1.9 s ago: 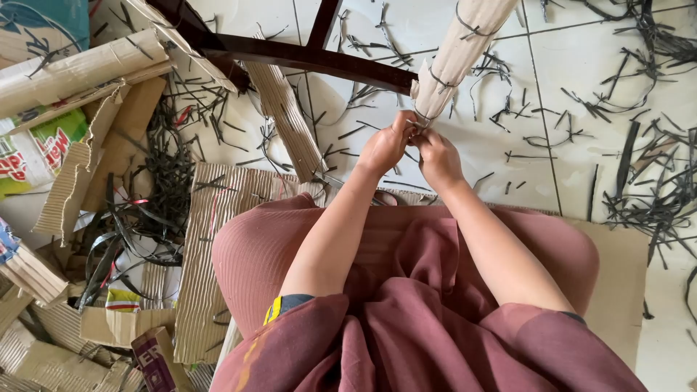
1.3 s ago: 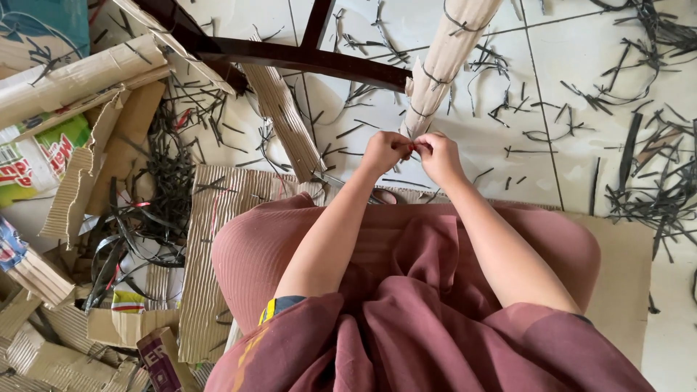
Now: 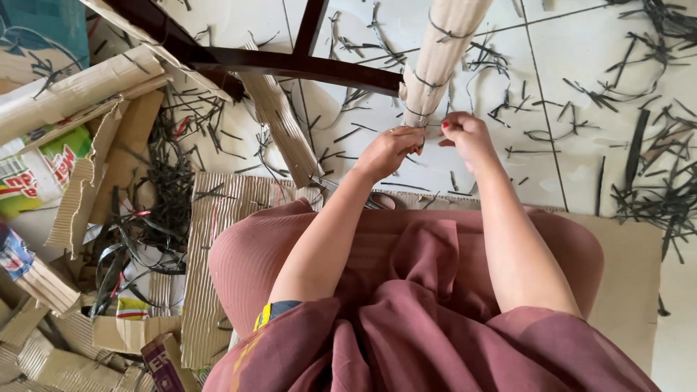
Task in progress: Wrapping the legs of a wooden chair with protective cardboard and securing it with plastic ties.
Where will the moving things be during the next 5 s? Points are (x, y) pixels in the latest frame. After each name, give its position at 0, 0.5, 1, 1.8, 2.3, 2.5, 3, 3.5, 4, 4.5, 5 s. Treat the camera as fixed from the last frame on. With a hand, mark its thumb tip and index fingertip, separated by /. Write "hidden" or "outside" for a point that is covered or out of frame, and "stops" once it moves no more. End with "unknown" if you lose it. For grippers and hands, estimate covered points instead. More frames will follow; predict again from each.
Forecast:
thin black plastic tie: (429, 130) (422, 127) (414, 130) (418, 130) (421, 130) (422, 133) (422, 131) (424, 129) (418, 128) stops
left hand: (419, 147)/(420, 146) (408, 135)/(406, 144) (378, 125)/(388, 120) (413, 131)/(412, 128) (419, 134)/(421, 134) (420, 130)/(421, 130) (422, 134)/(424, 135) (421, 132)/(421, 131) (422, 134)/(414, 127) (412, 144)/(407, 132) (413, 145)/(404, 132)
right hand: (440, 128)/(437, 126) (436, 134)/(433, 138) (424, 130)/(429, 128) (423, 130)/(425, 128) (421, 131)/(423, 129) (421, 131)/(423, 130) (429, 134)/(426, 138) (424, 135)/(437, 125) (418, 133)/(419, 133) stops

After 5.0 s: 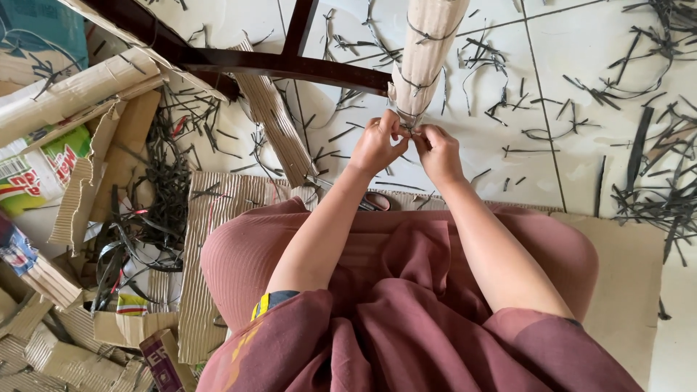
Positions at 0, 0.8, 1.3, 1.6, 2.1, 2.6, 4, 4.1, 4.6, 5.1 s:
black-handled scissors: (367, 201) (367, 201) (367, 201) (367, 201) (367, 201) (367, 201) (451, 163) (446, 159) (429, 152) (489, 162)
left hand: (406, 143)/(396, 130) (405, 142)/(396, 129) (405, 134)/(390, 124) (408, 132)/(388, 130) (382, 125)/(371, 131) (365, 128)/(359, 132) (386, 141)/(400, 138) (384, 142)/(400, 139) (387, 144)/(403, 140) (423, 117)/(427, 118)
right hand: (413, 134)/(414, 130) (414, 134)/(411, 137) (413, 134)/(409, 136) (414, 135)/(409, 134) (429, 130)/(431, 132) (427, 161)/(421, 167) (474, 175)/(470, 183) (473, 172)/(468, 177) (444, 170)/(457, 172) (490, 185)/(517, 192)

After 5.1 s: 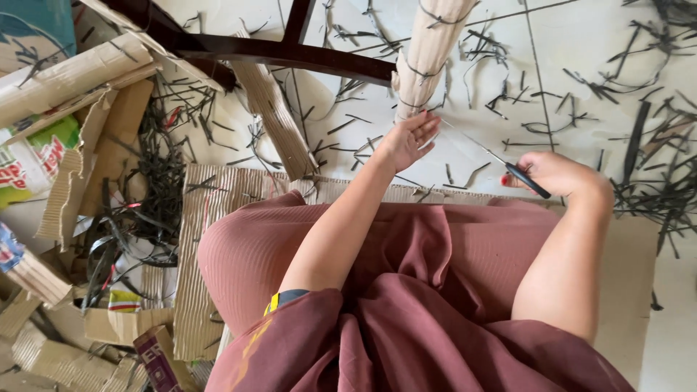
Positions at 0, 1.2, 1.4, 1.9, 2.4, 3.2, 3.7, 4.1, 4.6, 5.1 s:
black-handled scissors: (499, 159) (444, 155) (434, 163) (372, 171) (366, 179) stops
dark wooden chair partly wrapped in cardboard: (295, 30) (295, 30) (295, 30) (295, 30) (295, 30) (295, 30) outside outside outside outside
long black plastic strip: hidden hidden hidden hidden (334, 107) (338, 109) (394, 106) (391, 110) (440, 112) (312, 165)
left hand: (426, 114)/(430, 114) (394, 142)/(406, 138) (383, 146)/(391, 141) (283, 172)/(292, 165) (285, 159)/(288, 149) (289, 110)/(285, 98) (84, 33)/(102, 10) (78, 12)/outside (132, 74)/(156, 50) (147, 121)/(155, 105)
right hand: (494, 182)/(520, 189) (438, 162)/(457, 173) (439, 173)/(449, 179) (390, 193)/(399, 191) (318, 124)/(318, 118) (351, 142)/(355, 145) (410, 110)/(413, 105) (408, 94)/(436, 85) (463, 96)/(476, 98) (308, 186)/(331, 166)

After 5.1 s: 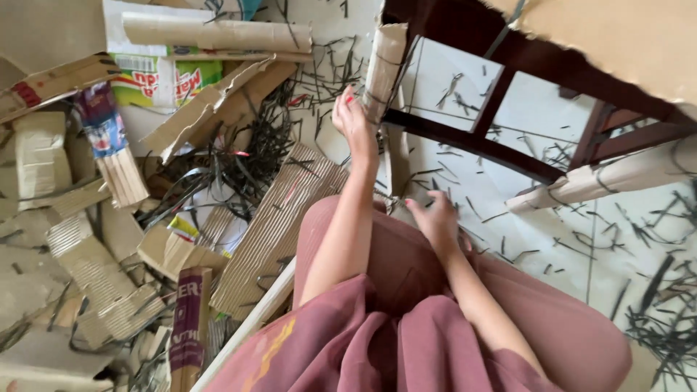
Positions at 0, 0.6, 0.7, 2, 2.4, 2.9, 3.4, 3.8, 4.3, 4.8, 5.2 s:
long corrugated cardboard strip: (396, 158) (458, 168) (465, 188) (472, 150) (484, 148) (491, 145) (482, 142) stops
long black plastic strip: (417, 186) (490, 222) hidden hidden (471, 162) (468, 151) (448, 146) (480, 160) (457, 147) (483, 148) (489, 172)
left hand: (349, 97)/(350, 88) (405, 143)/(378, 145) (417, 165)/(408, 154) (409, 138)/(400, 135) (429, 135)/(422, 140) (427, 138)/(423, 145) (422, 137)/(426, 148) (417, 134)/(424, 146) (439, 179)/(428, 190) (433, 181)/(418, 170) (491, 182)/(487, 173)
right hand: (408, 202)/(431, 194) (510, 200)/(510, 196) (539, 223)/(537, 214) (548, 185)/(554, 190) (545, 197)/(582, 200) (494, 176)/(506, 149) (466, 145)/(469, 124) (420, 131)/(426, 111) (461, 150)/(479, 125) (518, 169)/(519, 161) (505, 211)/(501, 205)

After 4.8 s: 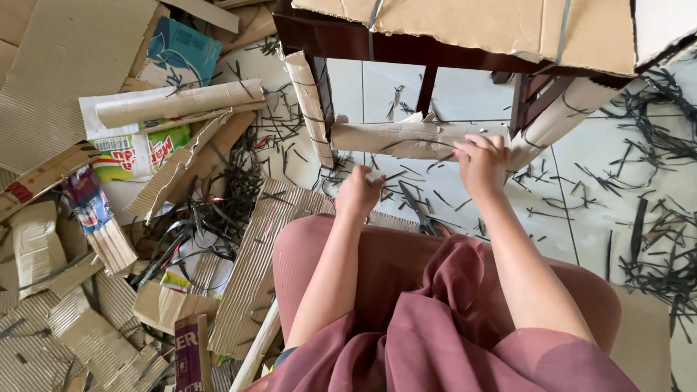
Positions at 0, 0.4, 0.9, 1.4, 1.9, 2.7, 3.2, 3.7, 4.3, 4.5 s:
long black plastic strip: (419, 140) (424, 158) (395, 155) (440, 174) (445, 176) (451, 178) (462, 181) (461, 180) (459, 194) (466, 178)
left hand: (382, 179)/(369, 174) (424, 165)/(424, 160) (402, 162)/(404, 157) (442, 187)/(440, 176) (441, 185)/(441, 179) (447, 188)/(449, 179) (454, 192)/(456, 185) (455, 191)/(453, 186) (455, 188)/(455, 186) (440, 171)/(442, 169)
right hand: (457, 151)/(456, 144) (448, 189)/(443, 184) (466, 203)/(459, 193) (448, 196)/(449, 191) (442, 206)/(443, 205) (455, 195)/(455, 191) (462, 193)/(461, 191) (457, 192)/(458, 190) (464, 191)/(461, 192) (479, 192)/(474, 189)

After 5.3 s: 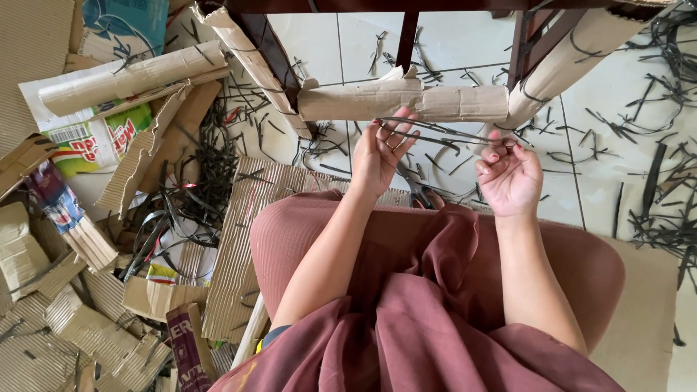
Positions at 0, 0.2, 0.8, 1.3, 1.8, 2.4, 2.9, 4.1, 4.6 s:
long black plastic strip: (441, 132) (433, 141) (449, 139) (460, 141) (404, 131) (433, 156) (466, 162) (455, 160) (447, 173)
left hand: (380, 121)/(386, 121) (380, 123)/(387, 123) (408, 137)/(408, 136) (410, 134)/(416, 146) (405, 140)/(418, 141) (422, 144)/(435, 141) (446, 171)/(450, 172) (449, 181)/(449, 169) (433, 158)/(428, 146)
right hand: (518, 148)/(513, 146) (504, 146)/(496, 150) (507, 145)/(501, 154) (528, 146)/(522, 150) (494, 169)/(518, 143) (435, 169)/(434, 163) (471, 147)/(472, 151) (461, 155)/(463, 160) (465, 159)/(465, 163)

